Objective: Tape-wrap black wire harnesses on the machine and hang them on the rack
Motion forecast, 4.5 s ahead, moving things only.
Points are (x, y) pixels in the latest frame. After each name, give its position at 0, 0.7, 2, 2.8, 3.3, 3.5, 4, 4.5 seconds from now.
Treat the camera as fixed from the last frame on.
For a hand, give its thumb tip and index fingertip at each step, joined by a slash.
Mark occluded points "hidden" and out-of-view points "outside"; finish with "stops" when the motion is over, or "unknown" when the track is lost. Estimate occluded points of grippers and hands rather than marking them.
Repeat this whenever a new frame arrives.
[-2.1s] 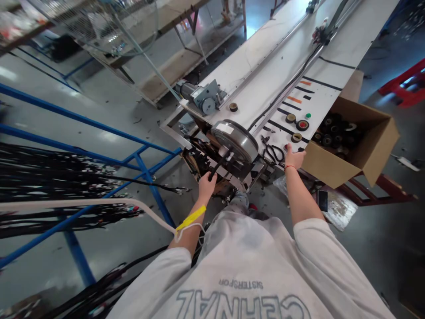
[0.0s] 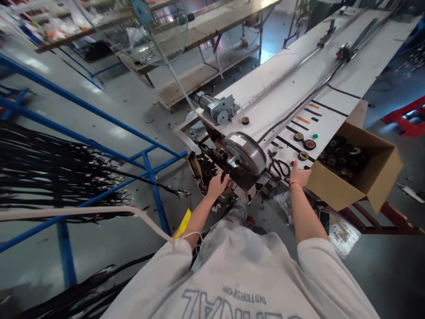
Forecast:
black wire harness: (274, 127) (278, 127) (283, 125) stops
left hand: (226, 176)/(226, 178) (221, 183)/(225, 188) (219, 191)/(220, 202) (232, 172)/(231, 176) (232, 175)/(233, 176) (231, 181)/(234, 177) (230, 176)/(229, 189) (226, 181)/(224, 189)

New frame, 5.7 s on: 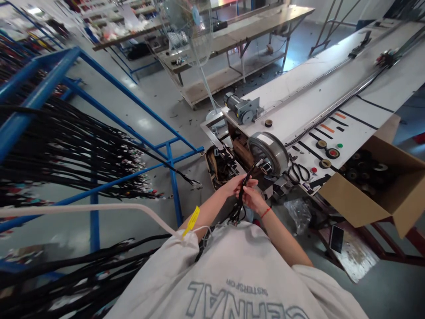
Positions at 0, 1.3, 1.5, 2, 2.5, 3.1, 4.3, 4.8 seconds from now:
black wire harness: (307, 130) (312, 128) (311, 129) (311, 134) (310, 130) (311, 124) (317, 129) (318, 125)
left hand: (247, 174)/(253, 178) (247, 172)/(248, 183) (247, 174)/(248, 183) (244, 173)/(242, 180) (250, 162)/(250, 171) (245, 176)/(244, 183) (251, 165)/(254, 165) (253, 161)/(255, 166)
right hand: (243, 187)/(240, 191) (316, 168)/(330, 173) (314, 167)/(328, 177) stops

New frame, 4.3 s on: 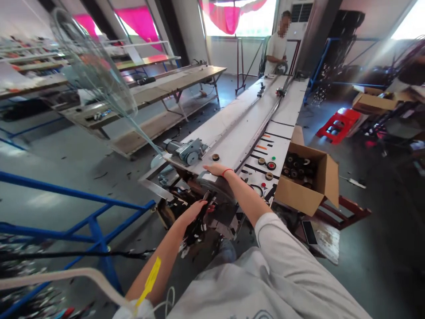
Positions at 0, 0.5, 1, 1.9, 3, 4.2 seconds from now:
black wire harness: (251, 151) (251, 148) (244, 156) (234, 156) (238, 153) (230, 160)
black scissors: (256, 190) (250, 187) (243, 185) (205, 215) (248, 185) (246, 186)
left hand: (207, 202)/(210, 202) (208, 197)/(211, 202) (219, 202)/(214, 206) (201, 192)/(200, 193) (204, 200)/(200, 206) (190, 213)/(196, 217)

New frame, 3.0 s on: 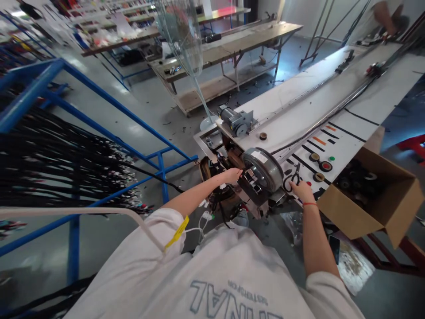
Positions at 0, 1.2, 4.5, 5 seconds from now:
black wire harness: (296, 142) (283, 147) hidden hidden
black wire harness: (103, 155) (103, 155) (3, 200) (79, 233)
left hand: (244, 176)/(240, 180) (231, 182)/(234, 187) (142, 207)/(150, 213) outside
right hand: (292, 180)/(296, 186) (211, 205)/(218, 209) outside (197, 225)/(205, 220)

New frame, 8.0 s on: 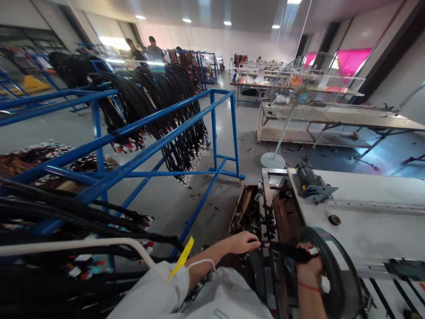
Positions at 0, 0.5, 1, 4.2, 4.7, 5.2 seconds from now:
black wire harness: (272, 245) (286, 261) (314, 250) (289, 261) hidden hidden
left hand: (259, 246)/(258, 252) (283, 267)/(280, 268) (317, 256)/(311, 251) (297, 268)/(292, 256) unknown

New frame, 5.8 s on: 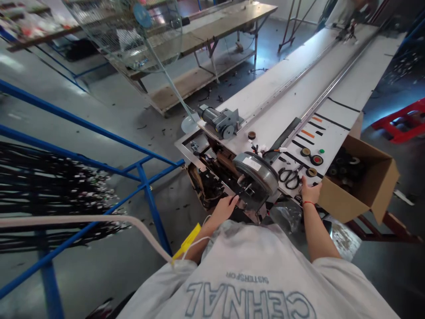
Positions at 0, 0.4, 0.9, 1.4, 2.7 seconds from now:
black wire harness: (240, 195) (239, 196) (229, 202) (235, 196) (234, 199)
left hand: (237, 197)/(235, 207) (237, 199)/(235, 208) (223, 207)/(223, 211) (233, 197)/(234, 205) (232, 204)/(233, 209)

